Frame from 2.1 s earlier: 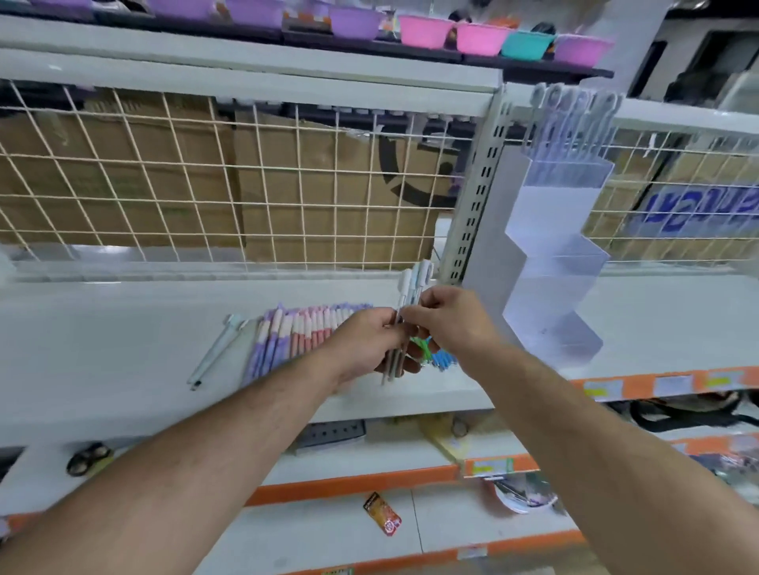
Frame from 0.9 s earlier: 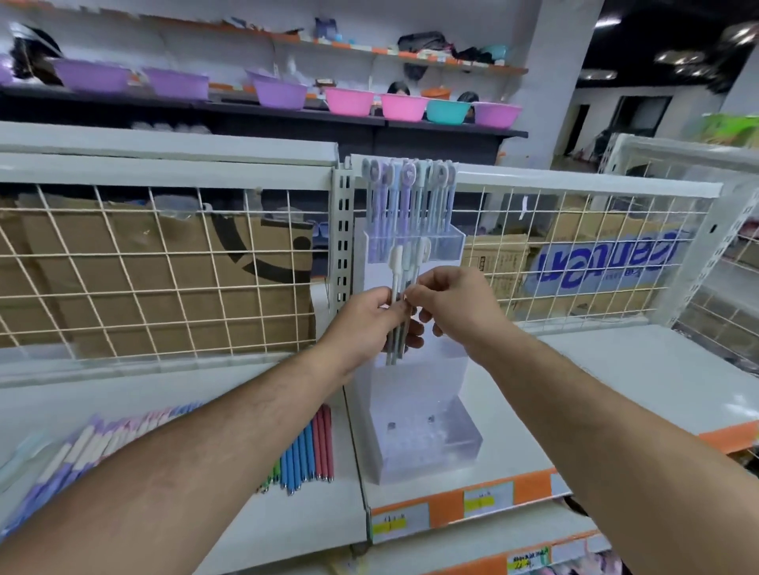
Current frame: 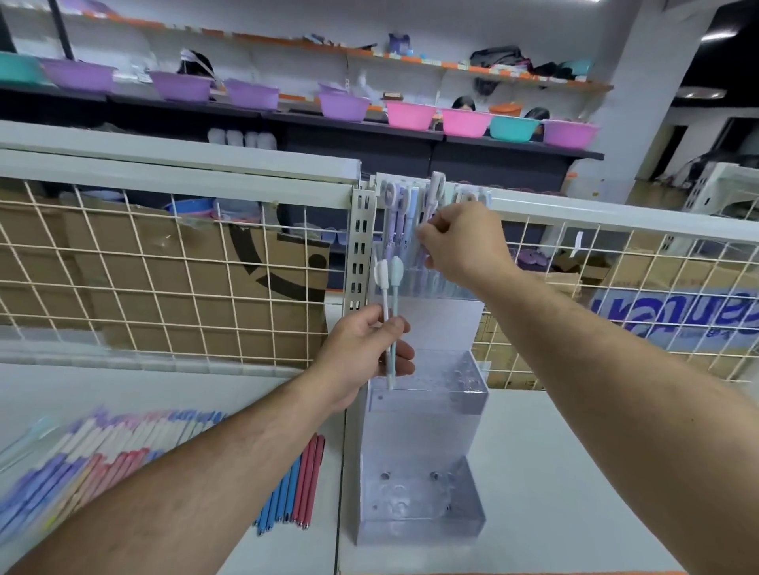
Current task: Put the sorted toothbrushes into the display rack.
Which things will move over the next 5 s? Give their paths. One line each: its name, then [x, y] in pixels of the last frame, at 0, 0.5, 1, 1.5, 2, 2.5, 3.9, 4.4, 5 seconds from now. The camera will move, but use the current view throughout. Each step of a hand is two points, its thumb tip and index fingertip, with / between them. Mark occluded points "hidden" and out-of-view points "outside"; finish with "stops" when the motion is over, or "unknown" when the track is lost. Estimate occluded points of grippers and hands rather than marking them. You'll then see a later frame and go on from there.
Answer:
pale blue toothbrush: [394, 320] [396, 320] [406, 306] [454, 214] [435, 241] stops
white toothbrush: [387, 322] [388, 324] [393, 327] [395, 327] [395, 327] [413, 307] [454, 235] [449, 233] [449, 244]
left hand: [397, 321]/[403, 331] [398, 323]/[406, 331] [404, 322]/[412, 332] [404, 325]/[415, 333] [403, 323]/[415, 330] [416, 338]/[418, 354] [426, 376]/[418, 368] stops
right hand: [425, 224]/[427, 246] [413, 236]/[442, 268] [407, 297]/[414, 308] [453, 204]/[456, 208] [422, 252]/[442, 272] [415, 291]/[429, 309] [446, 231]/[451, 246] [444, 228]/[447, 241] [450, 258]/[448, 270]

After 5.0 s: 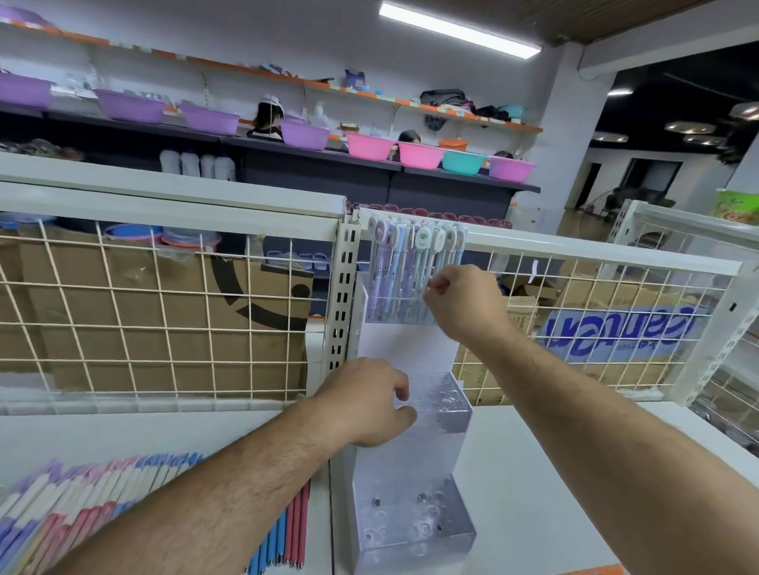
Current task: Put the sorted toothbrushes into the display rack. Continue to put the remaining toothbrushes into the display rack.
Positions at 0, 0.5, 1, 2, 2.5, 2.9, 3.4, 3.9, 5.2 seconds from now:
toothbrush with yellow-green head: hidden hidden outside outside outside outside outside [166, 537] [452, 325]
mint green toothbrush: hidden hidden outside outside outside outside outside [160, 534] [425, 344]
left hand: [418, 404]/[408, 390] [399, 399]/[394, 377] [325, 487]/[318, 459] outside outside outside outside outside/[139, 571] [427, 358]/[423, 362]
right hand: [434, 288]/[432, 299] [418, 388]/[429, 357] [354, 486]/[364, 440] outside outside outside outside [161, 535]/[165, 561] [446, 317]/[453, 330]

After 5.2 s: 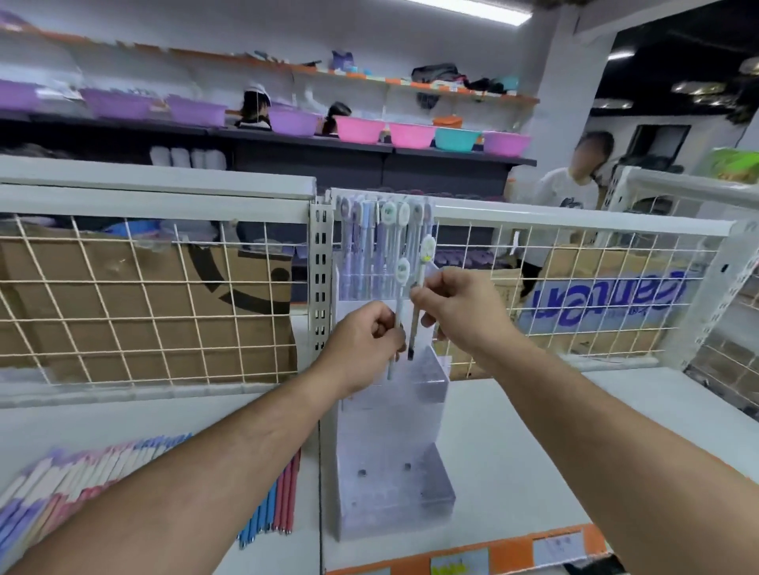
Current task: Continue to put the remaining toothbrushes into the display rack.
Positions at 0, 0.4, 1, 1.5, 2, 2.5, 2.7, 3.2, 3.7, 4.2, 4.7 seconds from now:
toothbrush with yellow-green head: [419, 296] [431, 206] [411, 246] stops
mint green toothbrush: [397, 318] [385, 320] [390, 319] [399, 307] [444, 211] [422, 247] [424, 245] [426, 243] [424, 246] stops
left hand: [399, 331]/[395, 335] [391, 328]/[389, 333] [391, 329]/[389, 334] [394, 338]/[390, 345] [400, 349]/[396, 345] [398, 351]/[396, 345] [399, 349]/[397, 345] [399, 350]/[396, 347] [399, 351]/[396, 347] [400, 339]/[401, 330] [384, 347]/[386, 324]
right hand: [414, 290]/[422, 302] [424, 201]/[426, 216] [406, 248]/[424, 268] [395, 297]/[412, 312] [440, 205]/[439, 221] [425, 246]/[431, 267] [420, 252]/[429, 260] [422, 212]/[416, 185] [420, 217]/[412, 189] [422, 306]/[428, 283] [419, 352]/[428, 323]

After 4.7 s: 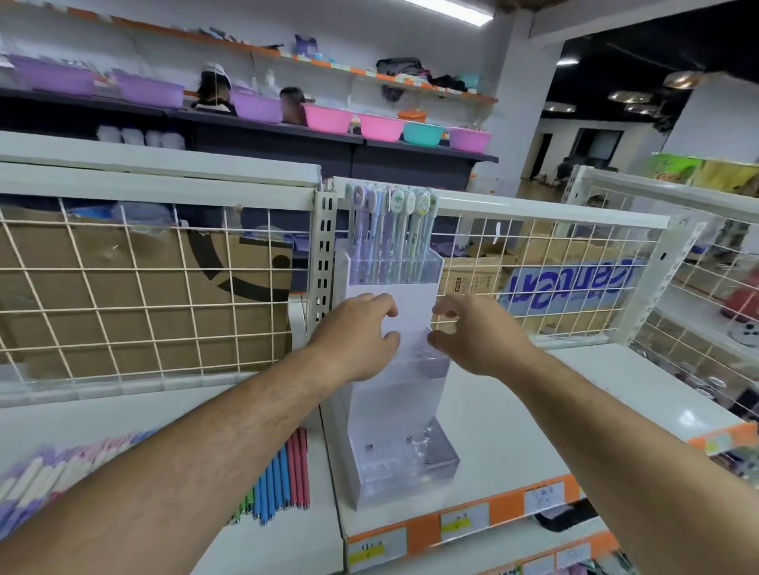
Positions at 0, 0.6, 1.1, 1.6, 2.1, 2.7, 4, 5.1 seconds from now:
purple and cream toothbrush: hidden hidden hidden hidden hidden outside [278, 462] [358, 313]
purple and cream toothbrush: hidden hidden hidden hidden hidden outside [272, 448] [346, 396]
purple and cream toothbrush: hidden hidden hidden outside outside outside [260, 468] [348, 425]
left hand: [397, 327]/[395, 307] [345, 406]/[342, 391] [159, 517]/[155, 499] outside outside outside [268, 457]/[280, 470] [352, 408]/[362, 409]
right hand: [429, 331]/[434, 305] [374, 404]/[376, 367] [201, 514]/[214, 469] [25, 545]/[51, 510] [3, 533]/[4, 521] [13, 525]/[23, 510] [271, 450]/[274, 468] [354, 307]/[357, 315]

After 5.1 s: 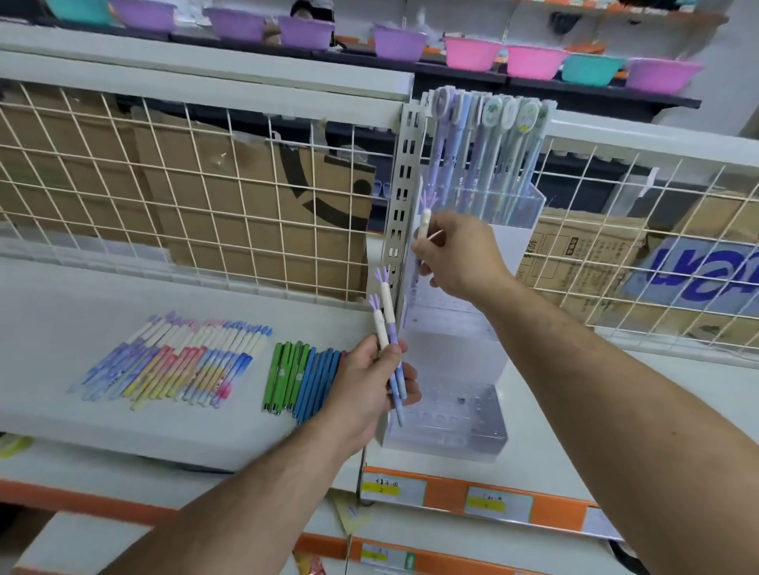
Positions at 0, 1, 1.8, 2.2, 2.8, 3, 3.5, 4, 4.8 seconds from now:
purple and cream toothbrush: [393, 332] [421, 281] [422, 258] stops
purple and cream toothbrush: [388, 360] [396, 361] [396, 358] [398, 358] [409, 333] [438, 261] [428, 263] stops
left hand: [396, 345]/[407, 350] [405, 347]/[421, 347] [401, 347]/[420, 340] [404, 349]/[421, 347] [420, 359]/[427, 364] [424, 375]/[425, 356] [420, 377]/[423, 364] [425, 380]/[428, 365] [373, 362]/[379, 354]
right hand: [418, 239]/[420, 248] [426, 278]/[432, 287] [427, 249]/[428, 251] [414, 275]/[428, 292] [410, 323]/[417, 321] [443, 259]/[452, 256] [431, 255]/[434, 251] [435, 284]/[439, 274] [397, 365]/[403, 343]

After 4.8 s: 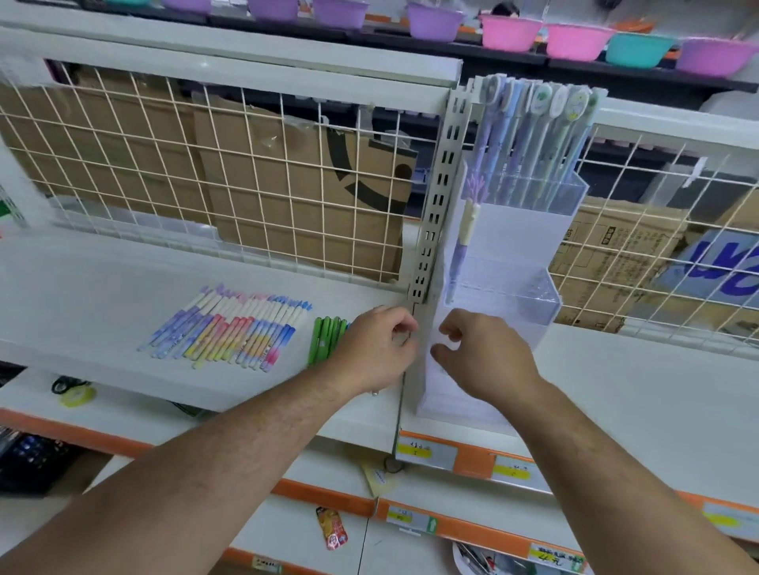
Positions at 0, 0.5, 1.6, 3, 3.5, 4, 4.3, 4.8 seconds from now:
purple and cream toothbrush: hidden hidden hidden [355, 301] [484, 302] [501, 216] [504, 208] [482, 226]
pair of purple and cream toothbrushes: [174, 319] [174, 319] [173, 309] [340, 300] [451, 316] [448, 319] stops
left hand: [412, 336]/[418, 329] [250, 319]/[258, 312] [173, 308]/[178, 304] [341, 310]/[350, 328] [458, 324]/[474, 330] [454, 332]/[461, 338] [449, 329]/[457, 336] [450, 327]/[459, 336]
right hand: [434, 339]/[440, 320] [263, 322]/[275, 311] [201, 311]/[211, 313] [340, 294]/[346, 307] [477, 298]/[485, 312] [499, 208]/[500, 222] [498, 201]/[499, 217] [479, 222]/[481, 237]

